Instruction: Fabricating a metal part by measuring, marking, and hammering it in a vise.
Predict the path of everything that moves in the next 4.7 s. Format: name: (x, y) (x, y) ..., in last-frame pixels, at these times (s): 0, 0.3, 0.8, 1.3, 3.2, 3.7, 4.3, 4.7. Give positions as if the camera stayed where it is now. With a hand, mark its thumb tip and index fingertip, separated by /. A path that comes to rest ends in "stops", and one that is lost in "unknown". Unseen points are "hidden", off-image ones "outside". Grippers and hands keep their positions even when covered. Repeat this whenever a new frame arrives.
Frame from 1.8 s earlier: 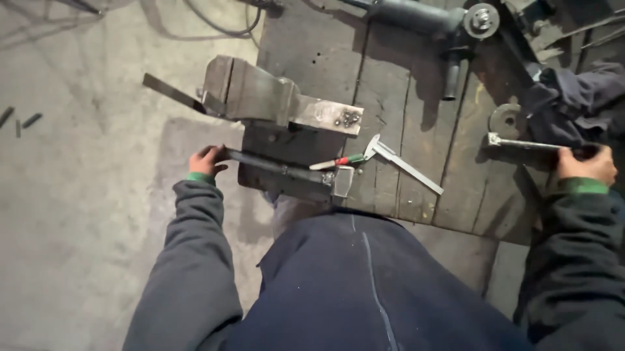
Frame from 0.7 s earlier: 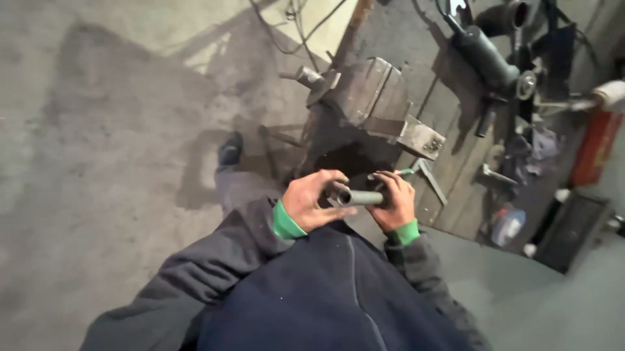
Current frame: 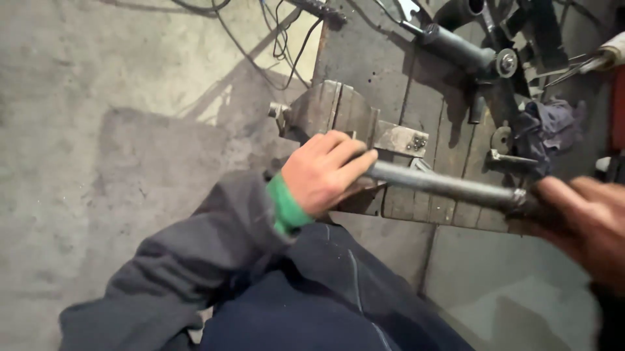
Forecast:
hammer with steel pipe handle: (488, 195) (497, 168) (424, 133) (484, 118) (427, 117) (427, 127) (408, 111) (405, 136)
left hand: (365, 188)/(370, 156) (366, 162)/(374, 128) (344, 147)/(342, 118) (398, 158)/(412, 89) (466, 115)/(445, 98) (479, 118)/(451, 110) (414, 150)/(402, 137) (428, 145)/(401, 133)
right hand: (515, 227)/(535, 205) (522, 192)/(552, 166) (461, 144)/(500, 122) (421, 151)/(423, 117) unknown

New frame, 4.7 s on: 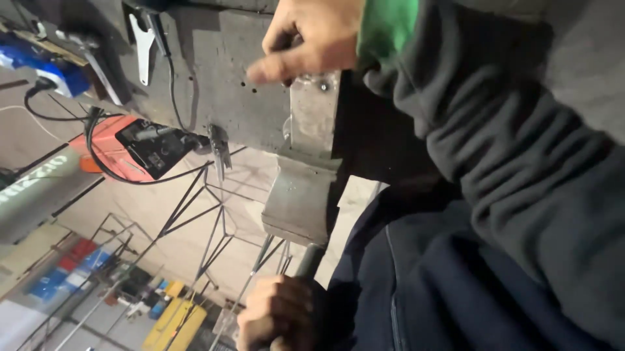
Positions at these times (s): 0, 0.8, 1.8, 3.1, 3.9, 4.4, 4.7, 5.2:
hammer with steel pipe handle: (288, 302) (293, 283) hidden outside (352, 323) outside (327, 285) (307, 323)
left hand: (281, 348)/(284, 318) (300, 293)/(292, 308) unknown
right hand: (255, 73)/(285, 65) (263, 71)/(302, 53) (237, 44)/(271, 29) (265, 32)/(270, 36) (262, 2)/outside (262, 73)/(276, 45) (266, 68)/(292, 42) (267, 72)/(293, 50)

